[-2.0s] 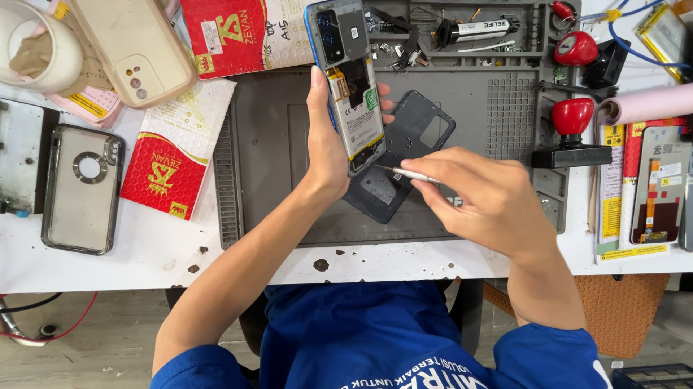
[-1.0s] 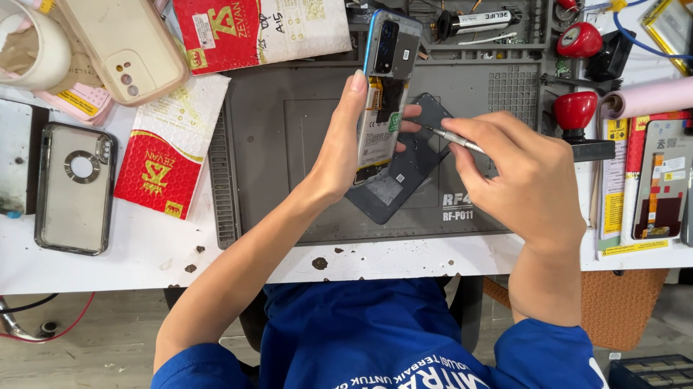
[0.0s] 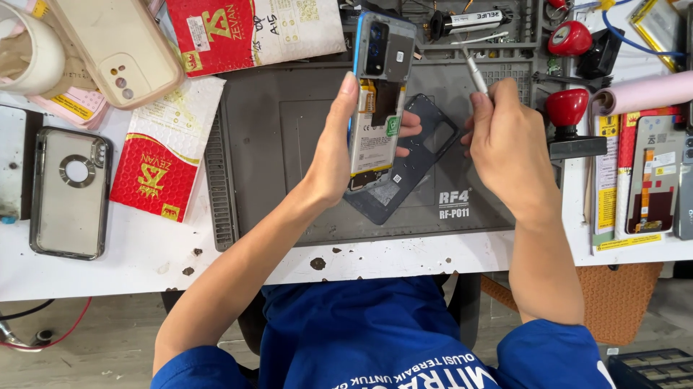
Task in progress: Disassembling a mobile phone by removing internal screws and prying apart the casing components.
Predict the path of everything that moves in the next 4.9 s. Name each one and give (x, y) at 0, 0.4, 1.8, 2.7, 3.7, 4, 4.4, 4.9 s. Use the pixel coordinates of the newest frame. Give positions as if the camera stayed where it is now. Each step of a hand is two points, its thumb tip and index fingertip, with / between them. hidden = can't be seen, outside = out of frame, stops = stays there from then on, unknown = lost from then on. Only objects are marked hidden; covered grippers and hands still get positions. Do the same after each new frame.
blue phone with exposed battery: (379, 102) (371, 105) (356, 103) (344, 86) (351, 95) (345, 90) (343, 90) (351, 94)
silver screwdriver with red cap: (479, 81) (460, 76) (423, 98) (397, 174) (407, 183) (413, 186) (410, 190) (406, 190)
left hand: (348, 82)/(410, 99) (344, 77)/(404, 93) (333, 66)/(379, 69) (307, 66)/(369, 57) (321, 75)/(380, 90) (310, 70)/(373, 75) (311, 74)/(362, 61) (322, 75)/(381, 82)
right hand: (478, 96)/(483, 112) (464, 93)/(460, 101) (431, 101)/(425, 95) (407, 171)/(399, 173) (403, 198)/(402, 162) (409, 190)/(401, 146) (421, 188)/(398, 157) (403, 195)/(405, 157)

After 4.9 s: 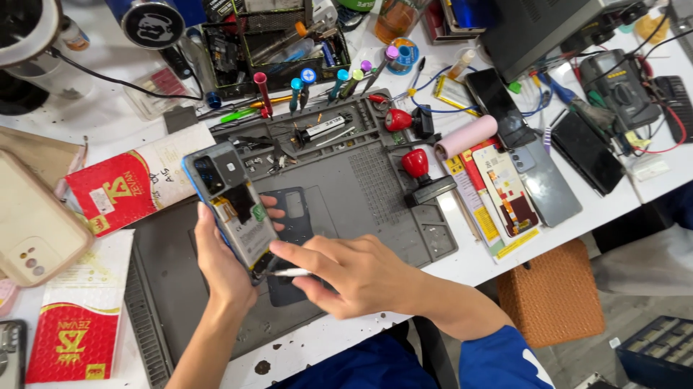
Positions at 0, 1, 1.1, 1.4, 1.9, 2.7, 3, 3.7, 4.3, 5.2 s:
blue phone with exposed battery: (235, 211) (237, 207) (236, 207) (234, 208) (256, 210) (247, 208) (245, 209) (243, 211) (236, 208) (237, 209)
silver screwdriver with red cap: (297, 272) (299, 275) (299, 272) (301, 267) (335, 219) (316, 258) (289, 278) (304, 282) (298, 272) (293, 274)
left hand: (203, 206)/(260, 194) (199, 204)/(254, 186) (199, 205)/(253, 184) (200, 207)/(251, 183) (218, 202)/(278, 190) (205, 204)/(271, 191) (207, 204)/(267, 192) (205, 210)/(254, 188) (198, 208)/(246, 180) (198, 205)/(248, 178)
right hand: (301, 276)/(281, 248) (297, 284)/(279, 258) (299, 272)/(283, 259) (303, 262)/(294, 263) (333, 211)/(320, 208) (316, 257)/(309, 252) (300, 272)/(296, 274) (316, 280)/(312, 283) (306, 270)/(306, 265) (298, 269)/(298, 275)

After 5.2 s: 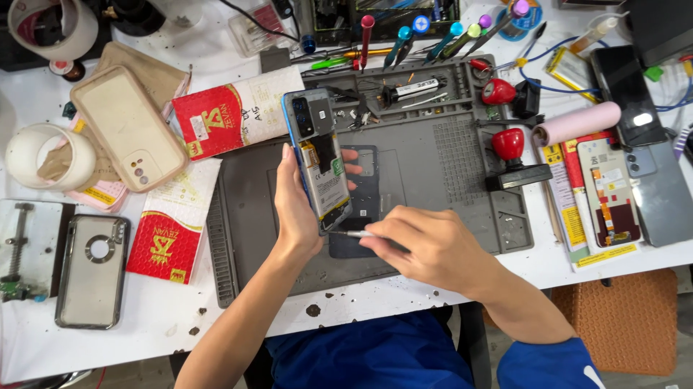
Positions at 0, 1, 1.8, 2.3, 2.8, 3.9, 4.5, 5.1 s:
blue phone with exposed battery: (318, 160) (315, 155) (329, 165) (332, 163) (321, 157) (311, 153) (316, 155) (311, 162)
silver screwdriver with red cap: (366, 233) (387, 208) (401, 191) (405, 191) (403, 185) (372, 199) (354, 226) (354, 230)
left hand: (286, 149)/(332, 131) (280, 141)/(333, 133) (291, 146)/(346, 146) (288, 145)/(349, 145) (277, 143)/(340, 137) (261, 144)/(320, 127) (270, 143)/(325, 131) (262, 153)/(319, 134)
right hand: (371, 230)/(371, 235) (384, 206)/(383, 209) (391, 189)/(390, 185) (396, 188)/(393, 183) (383, 201)/(387, 193) (374, 204)/(374, 198) (352, 218)/(349, 211) (350, 218)/(349, 215)

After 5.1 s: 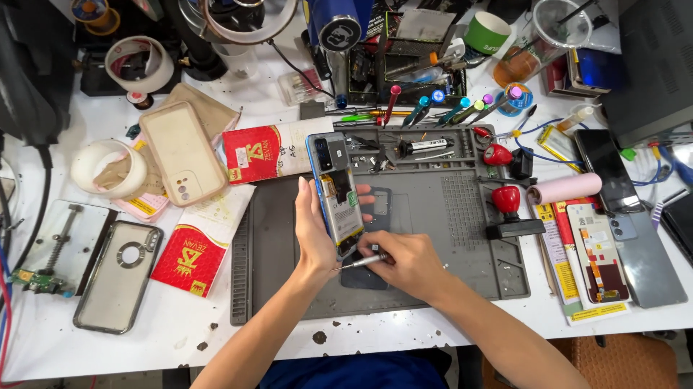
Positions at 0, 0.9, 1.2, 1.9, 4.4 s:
blue phone with exposed battery: (336, 194) (330, 185) (337, 182) (356, 195) (367, 217)
silver screwdriver with red cap: (366, 260) (396, 222) (410, 216) (429, 185) (432, 208)
left hand: (298, 182)/(344, 172) (301, 173)/(346, 164) (309, 165)/(360, 166) (331, 170)/(379, 181) (378, 222)/(387, 210)
right hand: (363, 249)/(362, 246) (387, 226)/(396, 227) (398, 211)/(405, 214) (417, 195)/(425, 170) (686, 191)/(677, 183)

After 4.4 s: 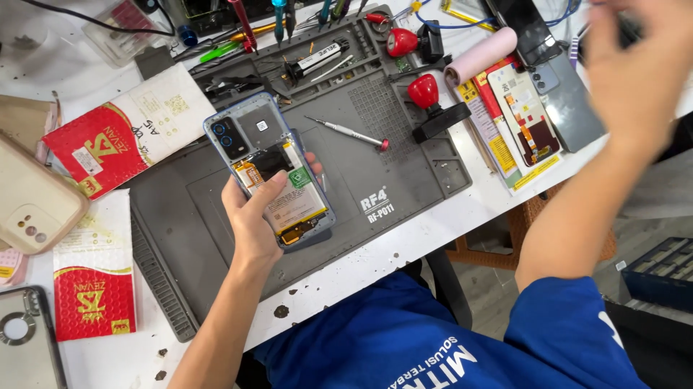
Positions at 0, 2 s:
left hand: (284, 175)/(292, 154) (282, 166)/(284, 142)
right hand: (603, 9)/(593, 3) outside

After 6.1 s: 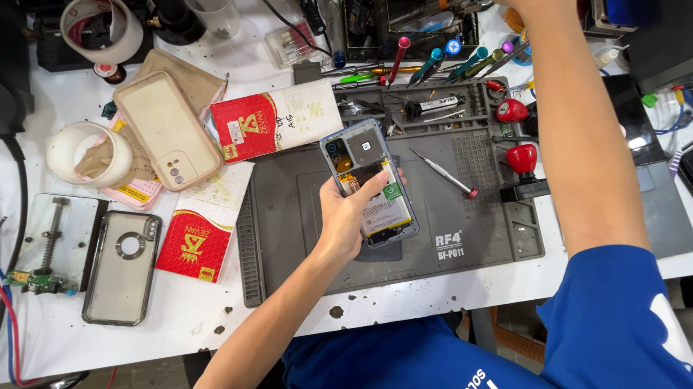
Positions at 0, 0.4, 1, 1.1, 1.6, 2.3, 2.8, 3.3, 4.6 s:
metal tweezers: hidden hidden hidden hidden (522, 64) (448, 173) (479, 191) (453, 198) (431, 207)

